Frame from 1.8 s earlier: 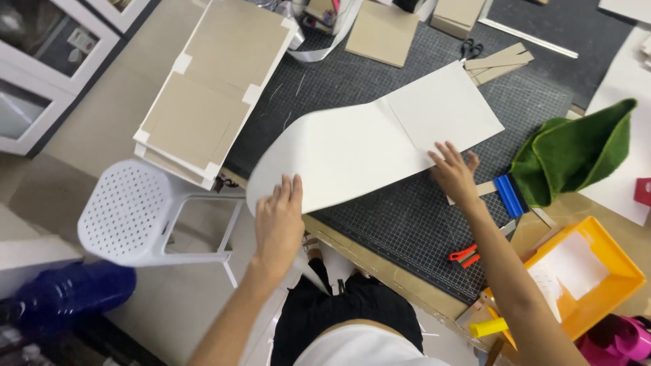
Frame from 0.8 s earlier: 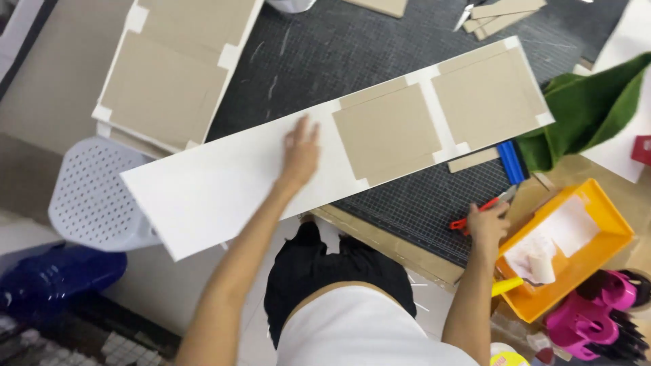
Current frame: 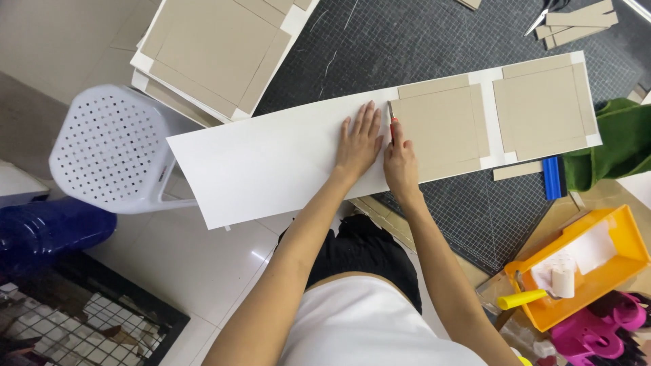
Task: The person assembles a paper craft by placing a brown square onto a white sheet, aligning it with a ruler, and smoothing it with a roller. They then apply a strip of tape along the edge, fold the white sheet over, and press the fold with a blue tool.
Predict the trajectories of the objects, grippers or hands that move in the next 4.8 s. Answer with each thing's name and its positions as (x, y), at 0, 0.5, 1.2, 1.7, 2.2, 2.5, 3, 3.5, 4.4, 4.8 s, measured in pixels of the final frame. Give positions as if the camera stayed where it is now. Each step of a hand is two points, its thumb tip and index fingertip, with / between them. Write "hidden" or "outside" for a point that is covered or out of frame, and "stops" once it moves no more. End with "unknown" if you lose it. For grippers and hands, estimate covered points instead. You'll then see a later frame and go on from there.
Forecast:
white paper sheet: (280, 163) (280, 163) (280, 163) (282, 148) (334, 47) (401, 176) (439, 211) (410, 200) (412, 192) (422, 145)
paper-backed two-panel cardboard cover: (492, 119) (492, 119) (492, 119) (492, 119) (492, 119) (492, 119) (493, 117) (486, 114) (226, 16) (232, 3)
red utility knife: (394, 128) (388, 151) (423, 224) (440, 132) (488, 164) (500, 212) (528, 268) (485, 259) (481, 247) (489, 215)
left hand: (382, 137)/(380, 111) (381, 134)/(379, 109) (384, 157)/(379, 123) (311, 166)/(319, 157) (339, 140)/(361, 103) (439, 243)/(444, 223) (435, 106)/(428, 73) (432, 100)/(438, 102) (237, 107)/(245, 82) (280, 99)/(284, 69)
right hand: (392, 146)/(395, 121) (397, 165)/(393, 142) (425, 228)/(427, 204) (406, 150)/(436, 144) (450, 160)/(454, 164) (452, 200)/(471, 204) (487, 245)/(508, 253) (453, 238)/(465, 245) (456, 233)/(472, 237) (462, 185)/(476, 199)

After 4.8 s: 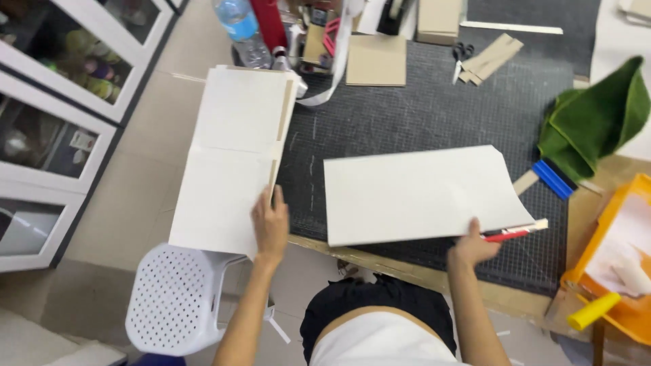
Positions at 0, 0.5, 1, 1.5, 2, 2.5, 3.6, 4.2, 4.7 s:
white paper sheet: (419, 195) (420, 183) stops
red utility knife: (509, 234) (532, 233) (526, 234) stops
brown cardboard square: (376, 61) (376, 61) (378, 59) (396, 117) (372, 167) stops
brown cardboard square: (376, 61) (376, 61) (379, 58) (419, 114) (471, 187) stops
bunch of cardboard strips: (490, 59) (490, 59) (490, 59) (490, 59) (490, 59) (495, 59) (419, 208) (414, 234) (410, 239)
left hand: (285, 207)/(279, 186) (357, 203)/(354, 176) (361, 88)/(355, 77) (371, 133)/(365, 130) (350, 178)/(334, 159) (357, 177)/(343, 159) (430, 222)/(432, 200) (411, 249)/(412, 230) (410, 253)/(415, 236)
right hand: (468, 216)/(489, 224) (526, 241)/(552, 236) (399, 73)/(410, 73) (443, 135)/(450, 129) (496, 130)/(510, 127) (482, 71)/(485, 64) (402, 223)/(422, 195) (405, 247)/(410, 217) (409, 251)/(411, 225)

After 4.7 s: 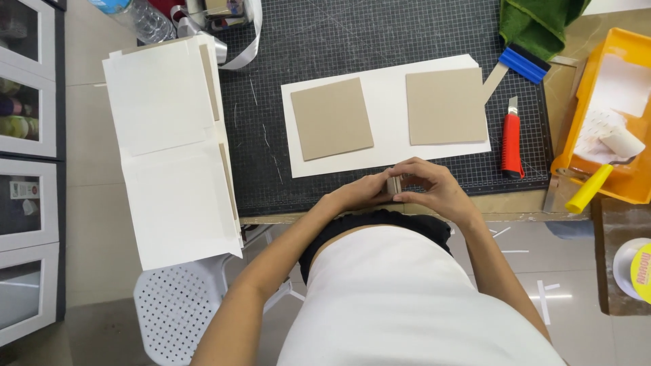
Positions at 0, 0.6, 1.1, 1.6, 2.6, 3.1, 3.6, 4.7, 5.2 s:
bunch of cardboard strips: (394, 185) (393, 185) (393, 186) (393, 185) (402, 173) outside outside stops
narrow cardboard strip: (493, 82) (493, 82) (493, 82) (493, 82) (493, 82) (494, 76) (494, 71) (444, 103) (417, 121)
narrow cardboard strip: hidden hidden hidden hidden hidden hidden (494, 71) (444, 104) (417, 121)
narrow cardboard strip: hidden hidden hidden hidden (392, 181) (350, 155) (339, 145) (248, 110) (249, 118)
narrow cardboard strip: hidden hidden hidden hidden (392, 181) (350, 155) (339, 145) (248, 110) (249, 118)
left hand: (398, 199)/(398, 179) (397, 199)/(398, 182) (397, 196)/(407, 169) (398, 198)/(405, 172) (397, 194)/(403, 167) (364, 163)/(359, 151) (352, 148)/(339, 138) (276, 123)/(248, 105) (327, 156)/(307, 127)
right hand: (395, 202)/(389, 173) (395, 199)/(392, 176) (441, 184)/(440, 160) (399, 199)/(395, 169) (413, 185)/(412, 163) (465, 13)/outside (495, 93)/(500, 83) (427, 110)/(431, 115) (408, 141)/(431, 114)

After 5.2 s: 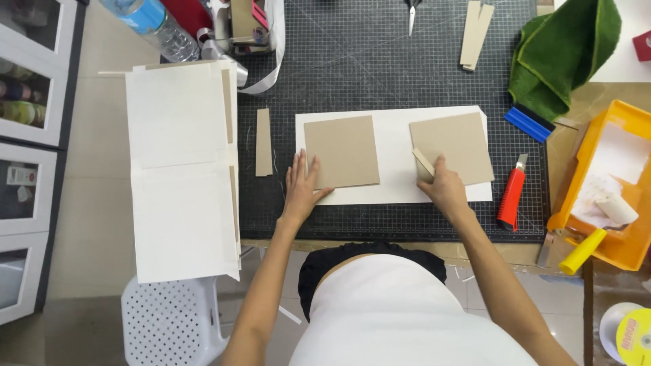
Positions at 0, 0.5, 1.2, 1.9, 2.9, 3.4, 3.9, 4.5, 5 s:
brown cardboard square: (342, 153) (342, 153) (342, 153) (342, 153) (351, 155) (368, 162) (350, 157) (343, 157) (343, 156)
brown cardboard square: (452, 149) (459, 57) (423, 64) stops
narrow cardboard strip: (425, 164) (517, 55) (354, 178) (350, 185) (294, 156) (298, 155) (299, 157) (283, 108) (305, 123)
narrow cardboard strip: (425, 164) (520, 55) (354, 178) (351, 187) (402, 156) (433, 159) (391, 151) (381, 155) (381, 156)
left hand: (334, 189)/(317, 157) (332, 190)/(319, 158) (353, 188)/(345, 170) (359, 195)/(348, 172) (299, 156)/(303, 148) (302, 165)/(299, 160) (309, 156)/(314, 147) (286, 112)/(299, 111) (305, 135)/(311, 122)
right hand: (414, 183)/(439, 159) (491, 67)/(487, 64) (351, 170)/(346, 162) (345, 175)/(350, 174) (398, 147)/(385, 142) (436, 167)/(435, 157) (382, 162)/(387, 162) (374, 168)/(378, 167) (375, 167)/(378, 166)

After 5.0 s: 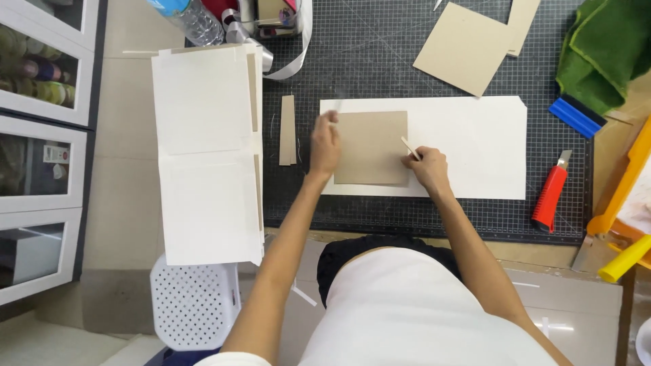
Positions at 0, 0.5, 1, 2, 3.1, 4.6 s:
brown cardboard square: (370, 148) (372, 150) (385, 157) (396, 154) (382, 153) (382, 151)
narrow cardboard strip: (334, 114) (357, 102) (338, 135) (341, 153) stops
narrow cardboard strip: (411, 149) (411, 149) (427, 159) (441, 156) (421, 153) (427, 144)
left hand: (333, 126)/(339, 113) (356, 100)/(361, 90) (334, 145)/(339, 134) (348, 168)/(333, 142) (350, 187)/(341, 160) (352, 179)/(344, 158)
right hand: (404, 162)/(407, 160) (403, 160)/(406, 159) (417, 171)/(421, 170) (430, 169)/(433, 167) (414, 164)/(419, 165) (423, 155)/(434, 133)

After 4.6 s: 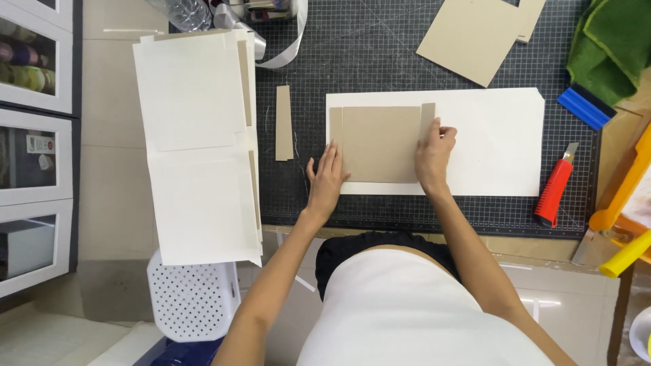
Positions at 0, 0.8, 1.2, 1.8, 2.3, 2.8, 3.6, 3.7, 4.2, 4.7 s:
narrow cardboard strip: (427, 137) (427, 140) (426, 143) (426, 145) (427, 145) (430, 144) (556, 32) stops
narrow cardboard strip: (284, 123) (284, 123) (284, 123) (284, 123) (284, 123) (284, 123) (310, 124) (341, 131) (410, 137) (424, 144)
narrow cardboard strip: (284, 123) (284, 123) (284, 123) (284, 123) (284, 123) (284, 123) (310, 123) (341, 131) (351, 140) (301, 141)
left hand: (350, 173)/(341, 151) (350, 173)/(345, 152) (350, 174)/(344, 153) (349, 174)/(345, 153) (349, 183)/(344, 154) (337, 158)/(331, 141) (319, 136)/(304, 129) (348, 146)/(334, 132) (359, 157)/(342, 145) (353, 184)/(348, 155)
right hand: (422, 147)/(434, 124) (422, 143)/(435, 121) (421, 142)/(435, 120) (420, 140)/(436, 120) (421, 140)/(436, 120) (424, 139)/(437, 122) (475, 65)/(478, 59) (398, 115)/(398, 105) (401, 141)/(404, 134) (426, 147)/(434, 133)

